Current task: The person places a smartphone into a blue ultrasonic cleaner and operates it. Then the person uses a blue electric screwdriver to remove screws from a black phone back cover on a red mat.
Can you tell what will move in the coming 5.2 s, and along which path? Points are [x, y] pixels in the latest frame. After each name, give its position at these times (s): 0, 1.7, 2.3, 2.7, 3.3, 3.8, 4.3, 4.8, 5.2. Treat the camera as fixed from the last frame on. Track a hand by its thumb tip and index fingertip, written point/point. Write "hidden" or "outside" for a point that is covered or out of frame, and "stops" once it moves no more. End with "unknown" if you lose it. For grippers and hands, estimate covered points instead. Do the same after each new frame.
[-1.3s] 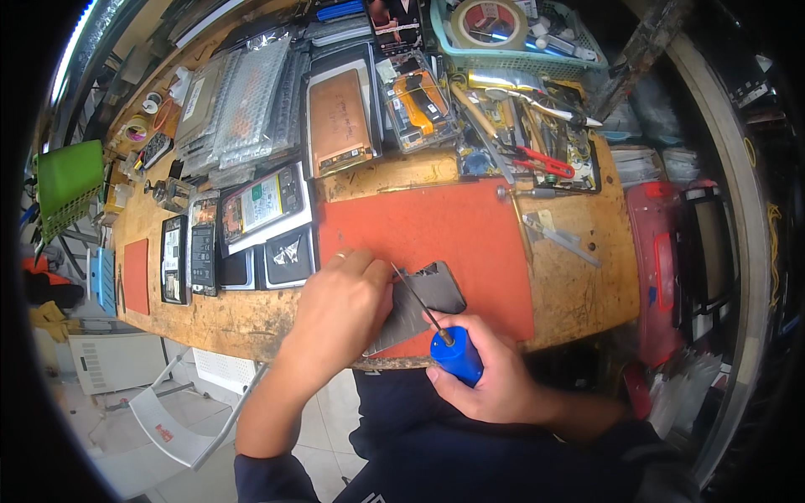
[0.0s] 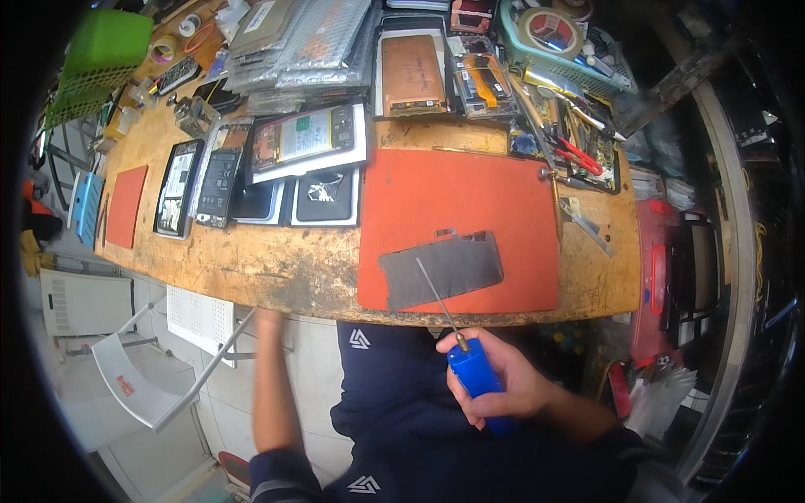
blue electric rotary tool with metal rod: [475, 375] [478, 365] [469, 384] [471, 381] [474, 380] [480, 382] [497, 377] [429, 401] [446, 399]
right hand: [467, 400]/[438, 351] [461, 394]/[464, 350] [474, 386]/[446, 348] [476, 381]/[445, 346] [480, 380]/[446, 351] [486, 381]/[453, 350] [507, 383]/[470, 347] [438, 425]/[392, 372] [462, 424]/[407, 370]

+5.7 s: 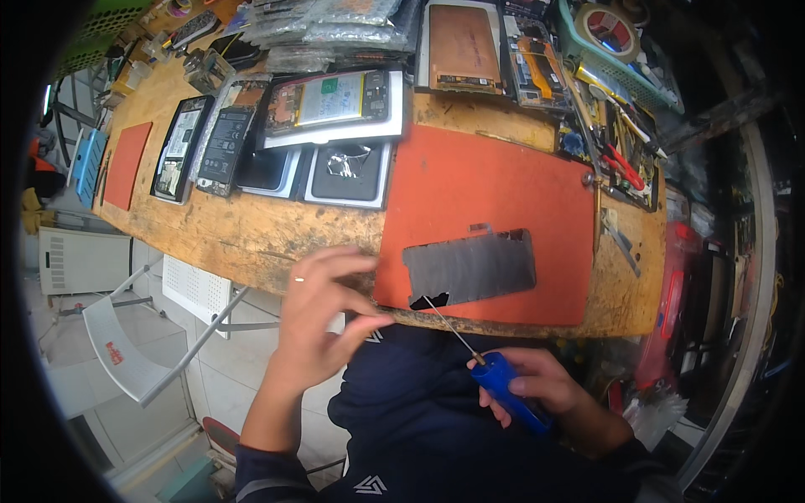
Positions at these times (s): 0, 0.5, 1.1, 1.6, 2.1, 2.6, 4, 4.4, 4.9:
blue electric rotary tool with metal rod: [501, 382] [491, 376] [498, 384] [500, 382] [505, 386] [441, 407] [495, 402] [462, 426] [495, 383]
left hand: [383, 318]/[353, 312] [411, 322]/[386, 313] [406, 318]/[389, 316] [406, 317]/[390, 317] [404, 319]/[389, 316] [340, 335]/[360, 344] [436, 332]/[426, 330] [277, 308]/[300, 313] [426, 318]/[402, 305]
right hand: [509, 384]/[474, 366] [499, 374]/[466, 364] [504, 384]/[471, 365] [508, 379]/[474, 360] [510, 394]/[478, 364] [446, 421]/[407, 380] [499, 411]/[468, 373] [475, 438]/[433, 401] [504, 375]/[467, 355]

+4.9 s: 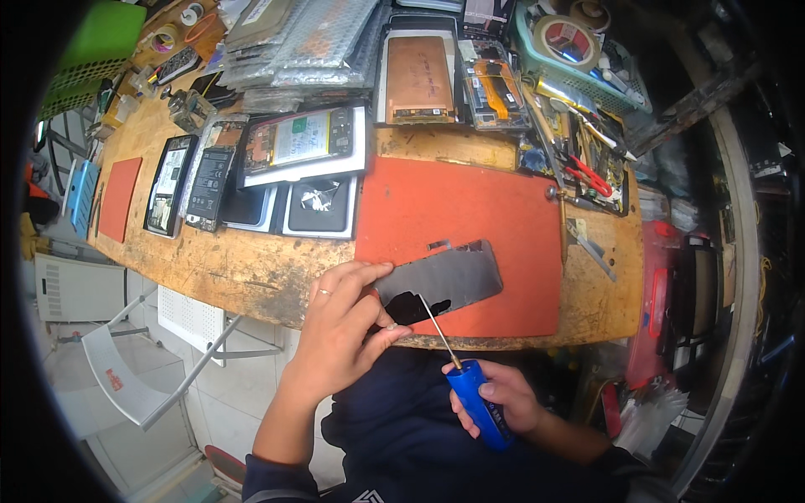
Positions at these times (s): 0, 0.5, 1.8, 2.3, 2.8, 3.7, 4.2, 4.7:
blue electric rotary tool with metal rod: [475, 395] [473, 408] [459, 409] [490, 400] [489, 407] [506, 404] [464, 420] [470, 411]
left hand: [402, 337]/[377, 326] [399, 338]/[378, 332] [362, 351]/[346, 350] [407, 330]/[404, 326] [407, 326]/[403, 323] [408, 328]/[404, 326] [412, 365]/[406, 367] [333, 327]/[332, 339]
right hand: [483, 387]/[448, 370] [482, 403]/[448, 383] [466, 414]/[438, 382] [499, 396]/[463, 378] [500, 400]/[461, 383] [520, 396]/[480, 378] [474, 425]/[436, 394] [475, 413]/[439, 392]

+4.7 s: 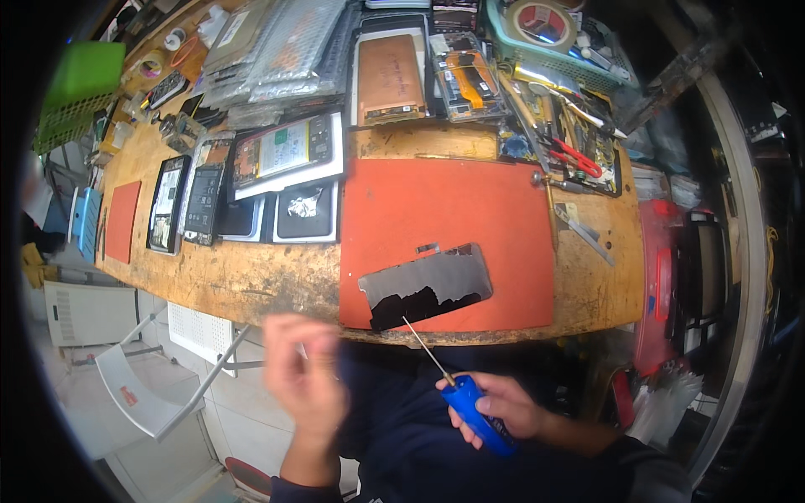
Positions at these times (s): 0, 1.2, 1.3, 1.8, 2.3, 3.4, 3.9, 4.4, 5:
blue electric rotary tool with metal rod: [470, 407] [517, 390] [521, 389] [434, 438] [461, 393] [458, 416] [478, 401] [504, 385] [465, 430]
left hand: [320, 328]/[322, 340] [406, 325]/[402, 315] [406, 326]/[402, 317] [319, 373]/[348, 385] [387, 330]/[385, 324] [399, 350]/[394, 360] [373, 328]/[372, 326] [421, 320]/[420, 310] [381, 362]/[394, 365]
right hand: [474, 408]/[439, 389] [529, 380]/[493, 360] [530, 383]/[495, 361] [450, 452]/[405, 416] [465, 384]/[436, 376] [466, 423]/[429, 393] [480, 400]/[447, 386] [513, 374]/[482, 366] [482, 446]/[437, 409]

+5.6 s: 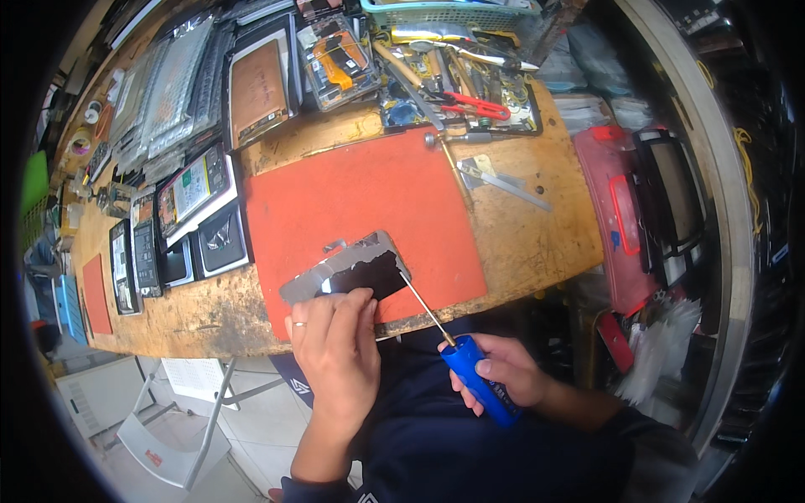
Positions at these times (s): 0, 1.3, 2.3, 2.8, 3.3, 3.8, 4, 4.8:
blue electric rotary tool with metal rod: [474, 372] [471, 359] [393, 286] [398, 285] [466, 382] [476, 373] [493, 365] [453, 393]
black phone screen panel with gray adhesive film: [346, 278] [346, 278] [355, 289] [340, 249] stops
left hand: [365, 307]/[363, 301] [373, 306]/[369, 303] [202, 347]/[201, 340] [188, 295]/[190, 289] [327, 350]/[322, 336] [366, 310]/[355, 295] [354, 317]/[344, 306] [356, 314]/[350, 310]
right hand: [477, 365]/[445, 348] [475, 349]/[443, 338] [408, 317]/[369, 248] [383, 309]/[399, 233] [472, 376]/[429, 359] [486, 363]/[437, 350] [505, 357]/[455, 338] [453, 385]/[417, 370]

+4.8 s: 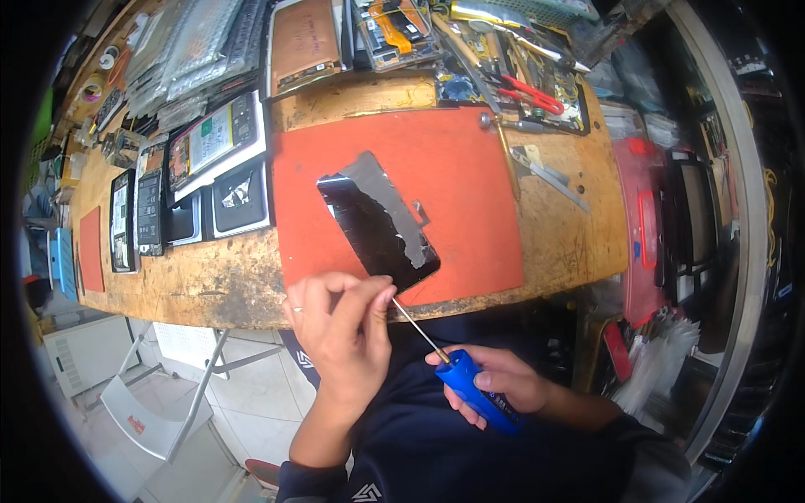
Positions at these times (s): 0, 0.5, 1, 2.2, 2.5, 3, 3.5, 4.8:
blue electric rotary tool with metal rod: [470, 385] [491, 374] [480, 364] [424, 408] [410, 420] [457, 319] [465, 343] [473, 355]
black phone screen panel with gray adhesive film: [377, 223] [377, 223] [377, 223] [377, 223] [377, 223] [380, 223] [427, 225] [401, 218]
left hand: [383, 294]/[378, 288] [384, 290]/[379, 286] [383, 290]/[377, 288] [307, 360]/[339, 366] [240, 357]/[281, 365] [357, 267]/[350, 271] [364, 295]/[363, 287] [290, 260]/[283, 261]
right hand: [475, 377]/[433, 357] [503, 364]/[457, 344] [486, 353]/[443, 332] [434, 426]/[383, 384] [424, 438]/[375, 394] [456, 338]/[453, 272] [458, 358]/[464, 297] [469, 376]/[453, 318]

